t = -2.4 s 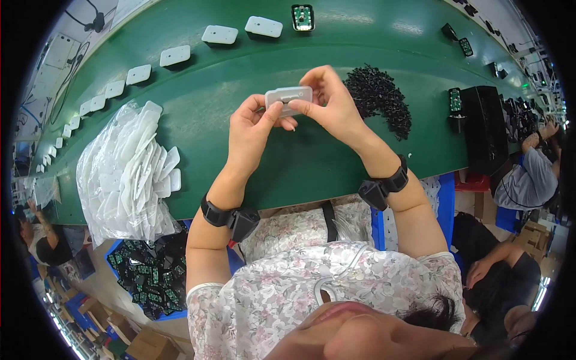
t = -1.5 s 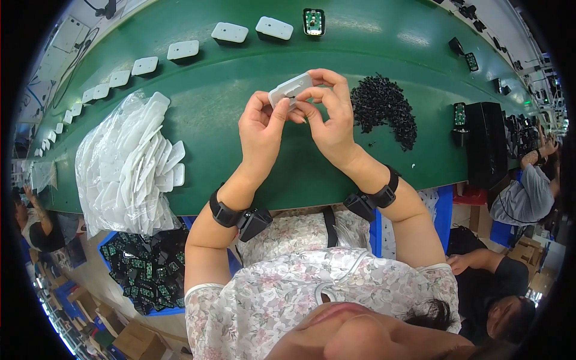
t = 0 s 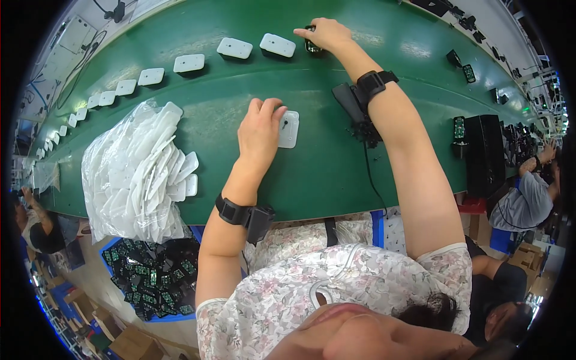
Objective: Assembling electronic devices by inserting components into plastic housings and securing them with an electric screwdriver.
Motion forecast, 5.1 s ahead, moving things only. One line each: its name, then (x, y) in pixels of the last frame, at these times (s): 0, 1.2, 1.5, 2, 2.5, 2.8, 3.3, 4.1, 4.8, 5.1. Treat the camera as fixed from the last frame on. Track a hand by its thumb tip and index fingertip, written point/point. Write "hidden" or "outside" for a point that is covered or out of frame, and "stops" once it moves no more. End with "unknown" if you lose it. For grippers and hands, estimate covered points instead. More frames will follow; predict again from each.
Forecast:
translucent white plastic cover: (287, 129) hidden hidden hidden hidden (269, 112) (308, 124) (336, 148) (338, 44) (338, 42)
black housing with circuit board: (314, 40) (288, 138) (293, 138) (292, 138) (277, 118) (284, 110) (321, 114) (334, 129) (333, 48) (333, 47)
left hand: (281, 111)/(278, 106) (257, 150)/(281, 127) (261, 149)/(285, 126) (256, 148)/(282, 125) (259, 126)/(254, 114) (263, 128)/(265, 125) (287, 131)/(289, 133) (317, 151)/(312, 145) (215, 181)/(208, 171) (198, 170)/(186, 155)
right hand: (297, 29)/(316, 23) (304, 135)/(290, 120) (308, 136)/(294, 121) (301, 137)/(291, 126) (276, 129)/(280, 101) (278, 132)/(288, 105) (325, 120)/(316, 102) (329, 143)/(329, 122) (340, 35)/(338, 29) (352, 24)/(350, 20)

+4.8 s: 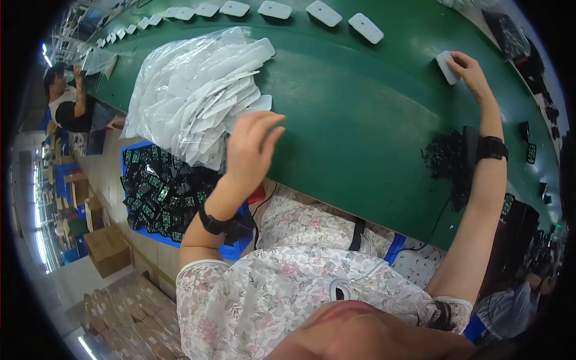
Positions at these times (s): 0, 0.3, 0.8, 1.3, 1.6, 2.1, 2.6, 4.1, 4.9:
translucent white plastic cover: hidden hidden (356, 111) (351, 103) (349, 102) (407, 117) (404, 128) (412, 132) (363, 94)
translucent white plastic cover: hidden hidden (353, 126) (346, 137) stops
black housing with circuit board: (505, 203) (505, 203) (505, 203) (505, 203) (505, 203) (505, 203) (505, 203) (505, 203) (501, 174)
small black plastic pin: hidden hidden hidden hidden hidden (433, 125) (408, 124) (396, 118) (355, 87)
left hand: (279, 129)/(278, 117) (265, 112)/(261, 92) (348, 131)/(357, 121) (343, 102)/(337, 79) (338, 100)/(335, 80) (396, 113)/(404, 103) (398, 125)/(406, 124) (384, 98)/(389, 102) (361, 93)/(347, 69)
right hand: (447, 60)/(447, 53) (462, 57)/(461, 51) (476, 122)/(474, 113) (418, 149)/(425, 144) (415, 138)/(419, 136) (441, 122)/(437, 121) (416, 127)/(418, 124) (424, 127)/(432, 122) (498, 174)/(505, 176)

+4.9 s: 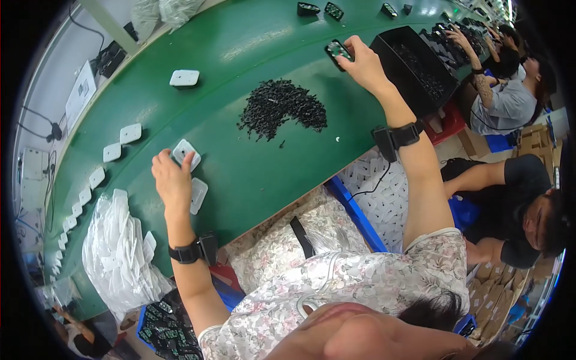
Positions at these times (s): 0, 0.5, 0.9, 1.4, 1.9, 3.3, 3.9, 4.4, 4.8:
black housing with circuit board: (339, 54) (199, 115) (201, 125) (210, 115) (208, 110) (201, 168) (201, 189) (187, 139) (176, 162)
small black plastic pin: (184, 153) (186, 142) (196, 150) (195, 149) hidden hidden hidden hidden hidden
left hand: (191, 153)/(169, 150) (193, 154)/(174, 140) (192, 164)/(180, 142) (193, 157)/(179, 139) (220, 112)/(205, 100) (208, 161)/(196, 150) (207, 173)/(195, 169) (193, 146)/(173, 131) (177, 169)/(171, 147)
right hand: (342, 56)/(348, 48) (217, 109)/(205, 106) (227, 117)/(213, 113) (228, 102)/(217, 93) (223, 92)/(217, 88) (215, 161)/(202, 138) (218, 166)/(203, 147) (209, 124)/(200, 116) (196, 152)/(180, 142)

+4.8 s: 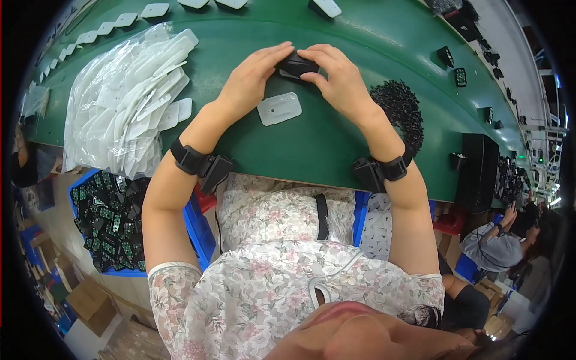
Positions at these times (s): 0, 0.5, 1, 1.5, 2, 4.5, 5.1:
translucent white plastic cover: (300, 64) (302, 59) (304, 55) (329, 49) (373, 31) (362, 18) (362, 18)
translucent white plastic cover: (279, 109) (279, 109) (279, 109) (279, 109) (279, 109) (343, 79) (342, 78)
black housing with circuit board: (298, 66) (300, 73) (304, 46) (339, 48) (363, 30) (357, 25) (357, 25)
left hand: (268, 69)/(289, 47) (266, 78)/(292, 59) (289, 58)/(291, 40) (318, 50)/(315, 53) (278, 107)/(274, 79) (329, 81)/(332, 73) (331, 79)/(331, 80)
right hand: (307, 75)/(304, 53) (316, 77)/(301, 59) (315, 52)/(309, 38) (340, 45)/(338, 31) (370, 18)/(369, 12) (348, 83)/(351, 82) (354, 80)/(362, 75)

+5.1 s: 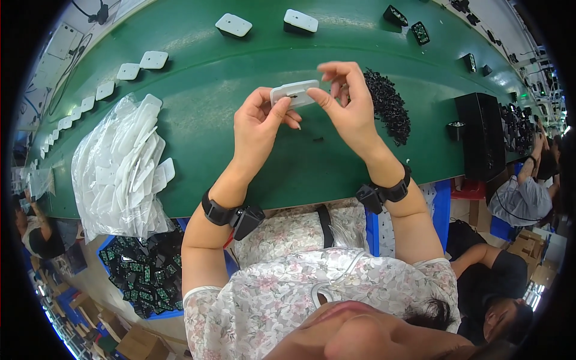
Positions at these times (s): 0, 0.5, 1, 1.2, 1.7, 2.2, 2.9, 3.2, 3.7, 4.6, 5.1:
translucent white plastic cover: (294, 94) (289, 88) (288, 85) (285, 86) (295, 101) (290, 94) (222, 114) (225, 114) (260, 124) hidden hidden
black housing with circuit board: (455, 130) (455, 130) (455, 130) (455, 130) (455, 130) (455, 130) (441, 116) (438, 129) (349, 106) (267, 130) (276, 117)
small black plastic pin: (292, 95) (287, 91) (288, 93) (286, 93) (286, 95) (286, 97) (222, 112) (227, 112) (263, 123) hidden hidden
left hand: (286, 98)/(287, 98) (282, 95)/(283, 96) (284, 96)/(282, 95) (283, 96)/(280, 95) (287, 107)/(287, 106) (271, 95)/(277, 87) (222, 90)/(213, 86) (236, 119)/(218, 98) (249, 134)/(257, 109) (240, 147)/(259, 121) (256, 130)/(260, 105)
right hand: (307, 91)/(315, 81) (308, 91)/(319, 79) (297, 96)/(301, 88) (294, 98)/(300, 89) (296, 107)/(300, 96) (297, 102)/(301, 91) (436, 124)/(437, 109) (443, 128)/(448, 122) (356, 118)/(361, 95) (284, 135)/(266, 119) (283, 118)/(270, 101)

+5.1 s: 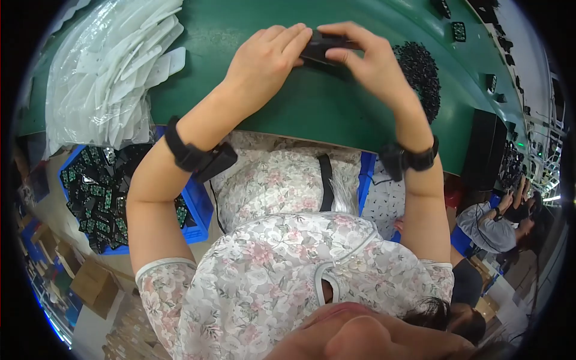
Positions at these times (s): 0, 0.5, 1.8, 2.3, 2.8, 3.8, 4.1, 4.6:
translucent white plastic cover: hidden (354, 26) outside stops
black housing with circuit board: (324, 49) (352, 5) outside stops
translucent white plastic cover: (169, 63) (169, 63) (287, 60) (301, 22) (352, 43) (351, 40) (357, 39) (364, 33)
small black plastic pin: hidden hidden hidden hidden (409, 46) (400, 43) (366, 33) (360, 38)
left hand: (294, 54)/(314, 29) (337, 48)/(330, 33) (282, 64)/(285, 48) (302, 23)/(304, 21) (343, 31)/(353, 28) (342, 33)/(352, 31) (350, 38)/(363, 28) (350, 38)/(355, 27)
right hand: (331, 53)/(324, 30) (358, 20)/outside (433, 43)/(434, 41) (414, 43)/(419, 43) (413, 42)/(412, 41) (407, 44)/(402, 42) (376, 37)/(373, 29) (370, 51)/(375, 50)

